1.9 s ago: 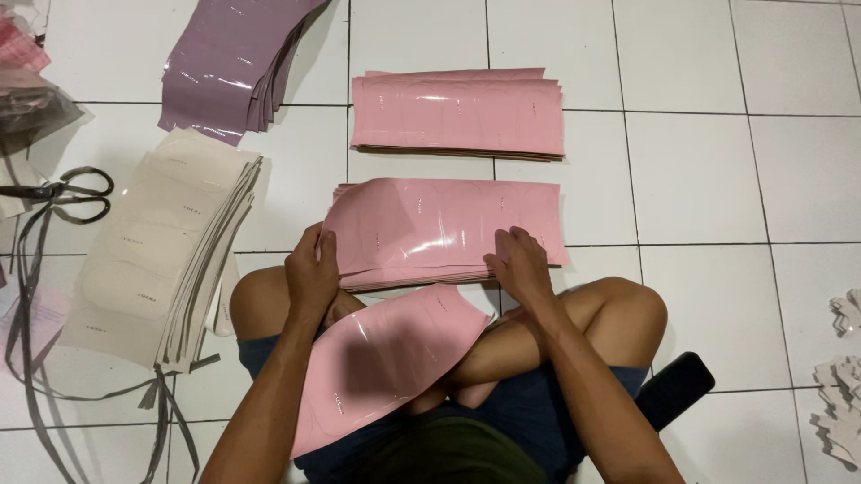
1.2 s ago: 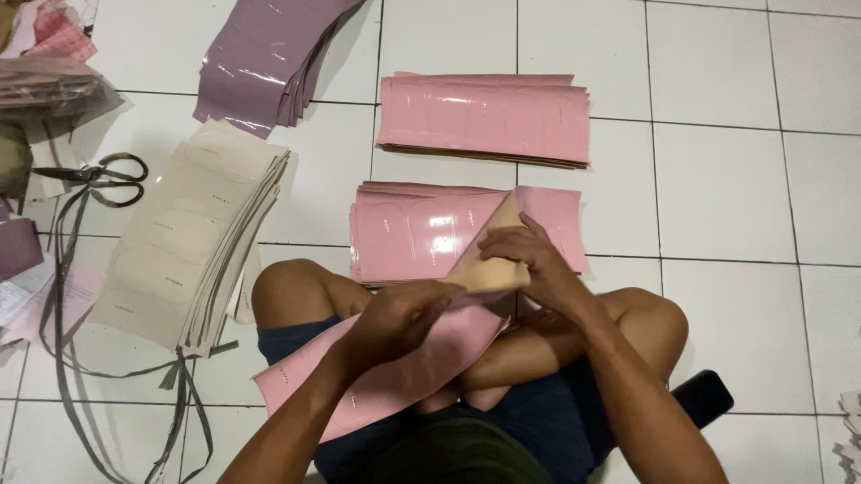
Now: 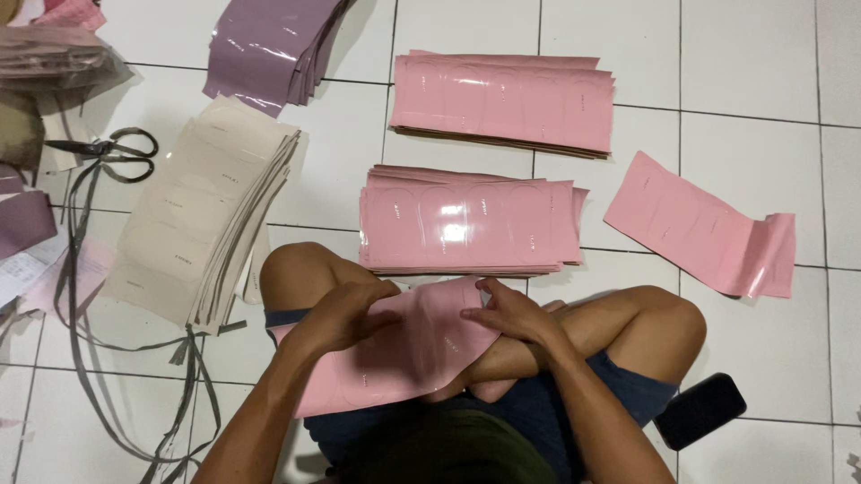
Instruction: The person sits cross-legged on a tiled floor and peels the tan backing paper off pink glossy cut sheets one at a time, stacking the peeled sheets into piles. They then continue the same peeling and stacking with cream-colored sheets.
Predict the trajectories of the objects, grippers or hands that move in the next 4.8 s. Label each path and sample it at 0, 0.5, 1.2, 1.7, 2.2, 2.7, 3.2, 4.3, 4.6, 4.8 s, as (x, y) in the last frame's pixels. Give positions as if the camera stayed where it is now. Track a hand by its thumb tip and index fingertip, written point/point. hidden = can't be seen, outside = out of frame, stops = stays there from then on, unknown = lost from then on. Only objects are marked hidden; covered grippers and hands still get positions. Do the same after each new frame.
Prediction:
glossy pink sheet with tan back: (393, 347) (381, 343) (492, 260) (461, 238) (461, 238) (355, 330) (433, 276) (471, 230) (465, 232) (448, 233)
bundle of glossy pink sheets: hidden hidden hidden hidden hidden hidden hidden (470, 235) (464, 237) (447, 236)
left hand: (393, 317)/(398, 298) (285, 330)/(286, 326) (389, 254)/(391, 254) (362, 214)/(360, 213) (380, 231)/(364, 213) (381, 228)/(364, 202) (372, 214)/(359, 187) (408, 228)/(411, 177) (403, 230)/(406, 181) (401, 235)/(411, 190)
right hand: (468, 315)/(483, 284) (501, 299)/(498, 283) (596, 255)/(593, 255) (561, 238)/(562, 236) (524, 240)/(541, 228) (407, 418)/(393, 392) (499, 310)/(497, 272) (547, 236)/(554, 230) (529, 234)/(541, 223) (526, 250)/(535, 221)

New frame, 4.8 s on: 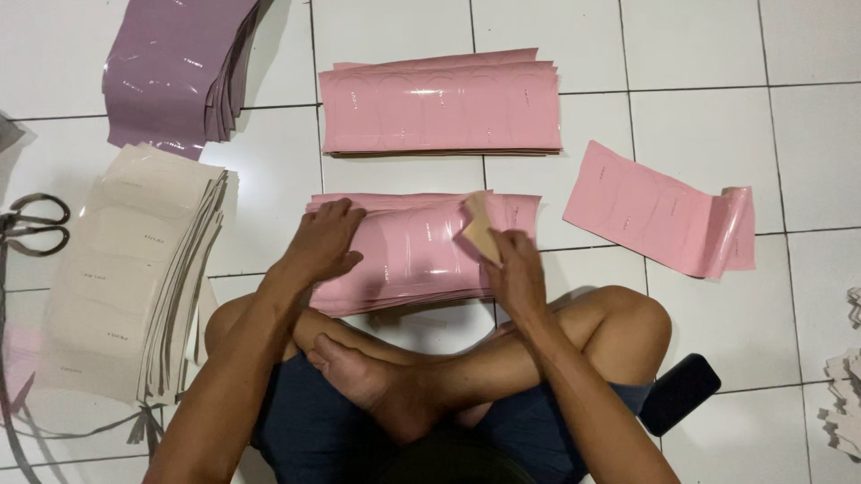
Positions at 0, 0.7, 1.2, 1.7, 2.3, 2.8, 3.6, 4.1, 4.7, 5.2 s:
glossy pink sheet with tan back: (404, 253) (410, 257) (394, 284) (418, 259) (388, 330) (455, 434) (448, 398) (461, 393) (458, 400) (453, 400)
glossy pink sheet with tan back: hidden hidden hidden hidden (432, 240) (432, 240) (417, 243) (547, 171) (667, 204) (656, 215)
bundle of glossy pink sheets: (404, 255) (410, 259) (402, 279) (418, 259) (397, 334) (454, 423) (448, 402) (462, 397) (458, 405) (453, 403)
left hand: (357, 260)/(359, 211) (369, 264)/(368, 221) (356, 266)/(372, 246) (365, 261)/(379, 225) (339, 270)/(358, 256) (314, 435)/(351, 392) (383, 417)/(385, 343) (383, 413)/(394, 352) (378, 415)/(394, 356) (377, 385)/(398, 357)
right hand: (487, 259)/(492, 228) (479, 264)/(492, 245) (472, 317)/(484, 274) (478, 250)/(493, 236) (450, 388)/(449, 350) (561, 410)/(554, 375) (424, 232)/(421, 179) (629, 122)/(621, 107) (677, 205)/(669, 200) (496, 351)/(487, 302)

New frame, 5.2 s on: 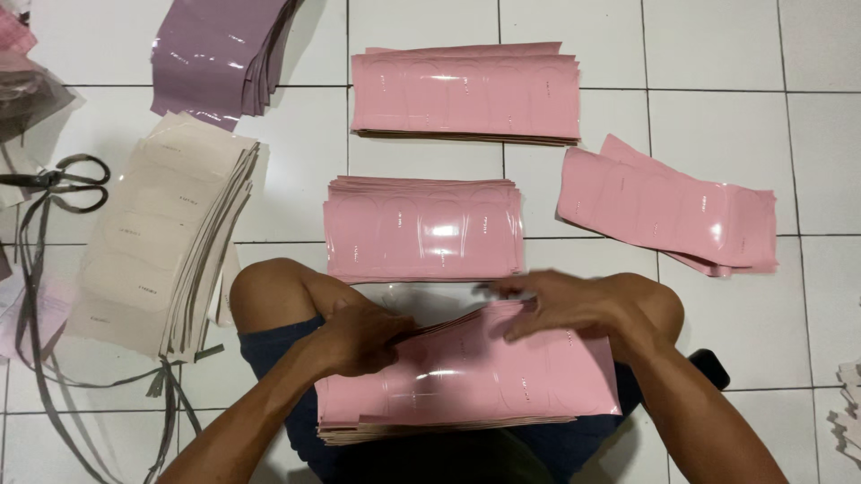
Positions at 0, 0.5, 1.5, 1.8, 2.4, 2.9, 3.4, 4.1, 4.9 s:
glossy pink sheet with tan back: (630, 156) (630, 156) (630, 156) (630, 156) (630, 156) (630, 156) (630, 156) (693, 195) (795, 236)
glossy pink sheet with tan back: (464, 374) (448, 240) (437, 231) (434, 229) (433, 235) (429, 242) (431, 245) (500, 242) (616, 230)
glossy pink sheet with tan back: (669, 211) (669, 211) (669, 211) (669, 211) (669, 211) (668, 213) (657, 199) (724, 220) (797, 161)
stack of glossy pink sheets: (424, 230) (424, 230) (436, 231) (435, 229) (436, 232) (433, 236) (436, 238) (504, 235) (621, 225)
bundle of glossy pink sheets: (464, 376) (448, 238) (437, 231) (434, 229) (433, 235) (429, 242) (431, 245) (500, 242) (616, 230)
left hand: (391, 354)/(412, 329) (372, 226)/(372, 198) (366, 216)/(316, 198) (371, 217)/(353, 198) (368, 222)/(354, 222) (360, 237)/(341, 232) (363, 239)/(349, 228) (422, 235)/(403, 219) (551, 229)/(527, 207)
right hand: (508, 328)/(501, 283) (495, 220)/(508, 205) (520, 205)/(533, 206) (501, 224)/(508, 211) (504, 226)/(538, 206) (722, 249)/(729, 272) (724, 220)/(726, 232) (807, 246)/(811, 243) (716, 219)/(712, 210)

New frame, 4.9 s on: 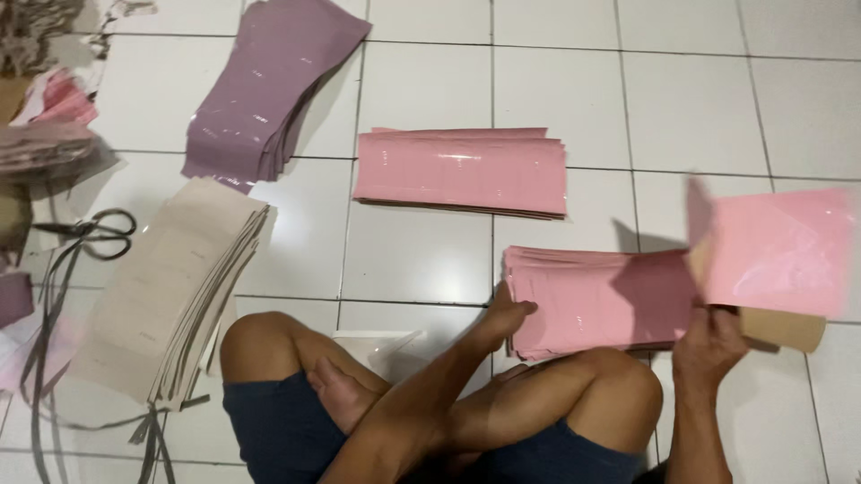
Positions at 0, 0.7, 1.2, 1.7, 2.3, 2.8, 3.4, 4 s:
glossy pink sheet with tan back: (778, 327) (673, 296) (583, 283) (594, 291) (594, 291) (594, 291) (594, 291) (633, 295)
glossy pink sheet with tan back: (774, 251) (605, 261) hidden hidden hidden hidden hidden hidden
stack of glossy pink sheets: (605, 302) (525, 317) stops
left hand: (540, 300)/(519, 276) (462, 321)/(460, 305) (263, 326)/(259, 314) (209, 358)/(153, 337) (169, 355)/(164, 349) (148, 357)/(156, 344) (312, 331)/(305, 314) (309, 323)/(302, 313)
right hand: (702, 301)/(699, 292) (591, 317)/(595, 297) (514, 311)/(525, 285) (425, 368)/(425, 342) (430, 362)/(430, 347) (427, 366)/(428, 353) (493, 341)/(502, 316) (530, 306)/(551, 294)

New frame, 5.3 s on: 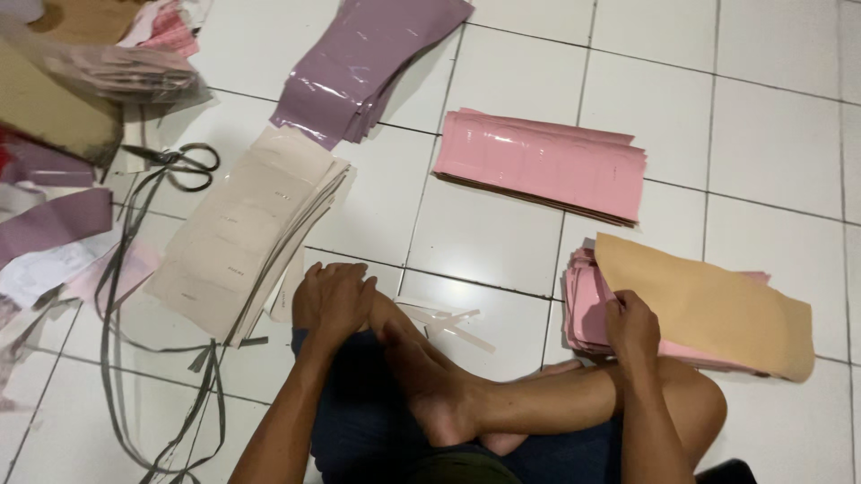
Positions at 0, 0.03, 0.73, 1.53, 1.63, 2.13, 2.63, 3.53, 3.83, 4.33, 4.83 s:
glossy pink sheet with tan back: (704, 304) (708, 304) (730, 314) (737, 316) (737, 314) (730, 318) (702, 294) stops
bundle of glossy cream sheets: (245, 233) (245, 233) (245, 233) (245, 233) (245, 233) (245, 233) (245, 233) (250, 220) (249, 220) (259, 215) (262, 221)
left hand: (371, 281)/(364, 270) (371, 281)/(364, 270) (492, 305)/(490, 293) (589, 312)/(574, 308) (587, 315)/(573, 309) (536, 311)/(534, 304) (348, 262)/(346, 250) (245, 264)/(240, 252) (242, 266)/(243, 256) (244, 276)/(245, 262) (256, 284)/(237, 256)
right hand: (615, 297)/(617, 294) (618, 298)/(619, 295) (654, 315)/(655, 305) (594, 305)/(635, 298) (601, 302)/(636, 293) (634, 306)/(641, 299) (497, 303)/(498, 286) (337, 247)/(338, 238) (293, 193)/(299, 201) (301, 188)/(305, 209) (286, 199)/(298, 201)

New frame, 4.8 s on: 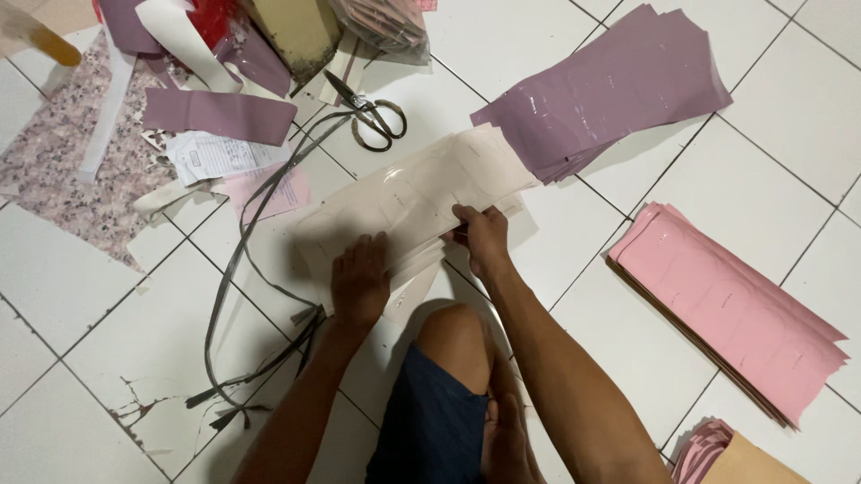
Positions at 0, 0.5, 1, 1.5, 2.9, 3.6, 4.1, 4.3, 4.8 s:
bundle of glossy cream sheets: (414, 204) (423, 286) (495, 415) (516, 447) outside outside outside outside outside
glossy cream sheet: hidden (424, 288) (495, 421) (516, 452) outside outside outside outside outside
left hand: (383, 267)/(382, 232) (357, 366)/(361, 324) (408, 440)/(390, 374) (404, 414)/(409, 401) (480, 477)/(486, 464) (454, 475)/(467, 467) outside outside outside
right hand: (457, 203)/(463, 209) (510, 339)/(512, 309) (577, 469)/(580, 440) outside outside outside outside outside outside

